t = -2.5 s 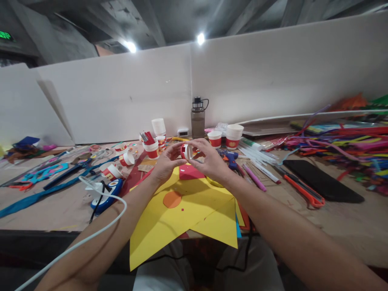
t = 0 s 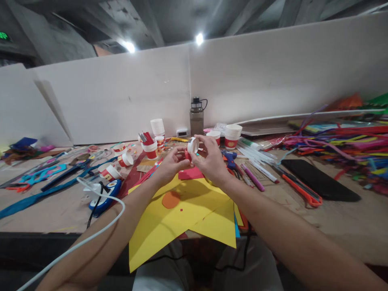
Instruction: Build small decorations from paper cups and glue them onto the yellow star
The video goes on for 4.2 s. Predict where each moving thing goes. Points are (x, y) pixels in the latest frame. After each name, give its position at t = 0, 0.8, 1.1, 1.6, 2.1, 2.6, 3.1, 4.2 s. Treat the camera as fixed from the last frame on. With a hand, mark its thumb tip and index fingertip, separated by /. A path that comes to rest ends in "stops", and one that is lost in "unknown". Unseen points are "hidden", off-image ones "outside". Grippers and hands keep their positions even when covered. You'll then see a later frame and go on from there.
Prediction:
white cut-off paper cup bottom: (193, 146) (189, 150) (187, 151) (185, 152) (185, 152) (185, 152) (183, 151) (181, 151)
left hand: (190, 159)/(189, 150) (187, 161)/(186, 141) (187, 162)/(185, 142) (186, 163)/(186, 142) (185, 163)/(186, 143) (184, 163)/(185, 142) (177, 150)/(186, 149) (175, 150)/(184, 149)
right hand: (192, 153)/(194, 137) (190, 158)/(185, 142) (190, 158)/(183, 143) (189, 159)/(183, 144) (187, 159)/(182, 144) (187, 160)/(181, 143) (191, 148)/(188, 140) (188, 153)/(185, 149)

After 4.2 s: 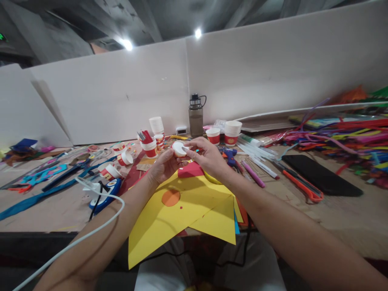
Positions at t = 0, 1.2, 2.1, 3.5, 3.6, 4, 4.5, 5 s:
white cut-off paper cup bottom: (179, 149) (185, 152) (186, 156) (189, 183) stops
red paper circle: hidden (179, 152) (179, 159) (177, 169) (177, 169) (177, 169) hidden hidden
red and white paper cup of teal pieces: (213, 136) (213, 136) (213, 136) (211, 136) (211, 135) (193, 130) (179, 152) (185, 156)
left hand: (173, 148)/(182, 147) (182, 155)/(187, 148) (181, 157)/(187, 153) (177, 155)/(178, 156) (178, 154)/(179, 156) (183, 155)/(175, 139) (187, 160)/(182, 143) (192, 164)/(189, 146)
right hand: (186, 150)/(184, 146) (184, 159)/(182, 145) (185, 162)/(187, 152) (215, 133)/(213, 132) (216, 134)/(215, 134) (201, 137)/(200, 139) (194, 157)/(187, 153) (195, 159)/(189, 156)

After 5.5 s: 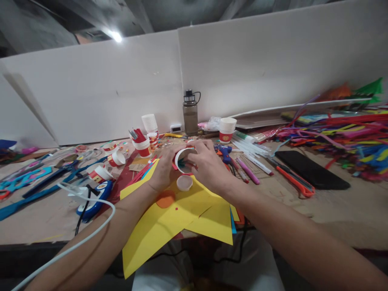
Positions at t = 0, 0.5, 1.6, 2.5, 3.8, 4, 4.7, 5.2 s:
red and white paper cup of teal pieces: (184, 160) (180, 157) (182, 161) (187, 164) (174, 151) (179, 154) (204, 127) (205, 131)
teal paper strip: hidden (187, 152) (195, 192) stops
left hand: (191, 167)/(188, 147) (186, 162)/(181, 145) (189, 165)/(185, 147) (187, 167)/(190, 152) (184, 160)/(175, 144) (188, 163)/(180, 144) (186, 162)/(179, 144) (183, 157)/(177, 140)
right hand: (189, 162)/(184, 162) (196, 148)/(196, 150) (193, 159)/(191, 158) (193, 163)/(189, 163) (195, 166)/(196, 169) (188, 167)/(187, 144) (201, 129)/(206, 121) (202, 132)/(211, 131)

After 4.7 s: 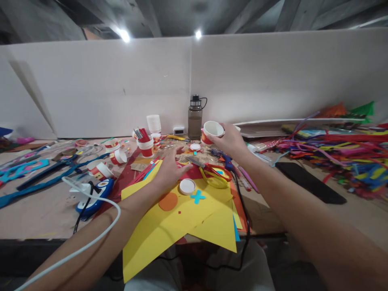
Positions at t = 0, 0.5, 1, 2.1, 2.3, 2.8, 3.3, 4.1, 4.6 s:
orange paper circle: (168, 201) (168, 201) (168, 201) (168, 201) (167, 203) (176, 171) (188, 159) stops
left hand: (191, 165)/(185, 147) (189, 160)/(185, 143) (181, 153)/(180, 145) (174, 161)/(173, 162) (174, 160)/(174, 161) (178, 149)/(178, 155) (188, 159)/(184, 161) (191, 159)/(189, 161) (192, 159)/(188, 159)
right hand: (208, 134)/(213, 127) (206, 137)/(215, 136) (208, 140)/(214, 135) (168, 203)/(167, 189) (169, 212)/(166, 201) (183, 166)/(182, 174) (195, 149)/(195, 160) (192, 155)/(194, 160) (190, 158)/(191, 159)

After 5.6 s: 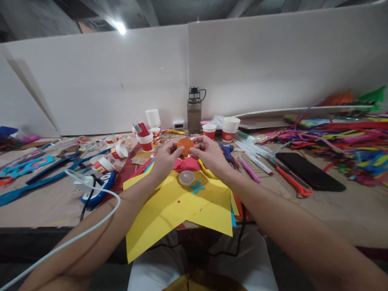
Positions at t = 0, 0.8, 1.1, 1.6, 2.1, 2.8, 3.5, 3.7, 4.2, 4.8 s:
teal paper strip: (197, 188) (197, 188) (197, 188) (197, 188) (197, 188) (197, 188) (198, 184) (198, 183) (195, 169) (190, 178)
right hand: (190, 149)/(192, 143) (189, 148)/(190, 152) (190, 147)/(191, 152) (191, 147)/(190, 148) (193, 158)/(194, 158) (203, 186)/(199, 186) (206, 183)/(201, 187) (205, 181)/(200, 183) (197, 171)/(197, 171) (190, 174)/(193, 170)

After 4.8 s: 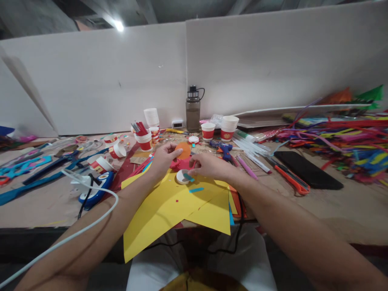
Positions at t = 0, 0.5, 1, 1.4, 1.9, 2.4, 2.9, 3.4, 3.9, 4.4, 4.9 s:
blue hot glue gun: (225, 150) (225, 150) (224, 143) (225, 140) (226, 135) (218, 122) (198, 126) (198, 130) stops
right hand: (189, 173)/(192, 169) (217, 151)/(226, 151) (221, 150)/(225, 147) (222, 149)/(226, 150) (220, 146)/(224, 147) (216, 139)/(216, 135) (207, 144)/(207, 139) (205, 146)/(203, 141) (205, 147)/(201, 136) (204, 147)/(202, 133) (204, 146)/(202, 132)

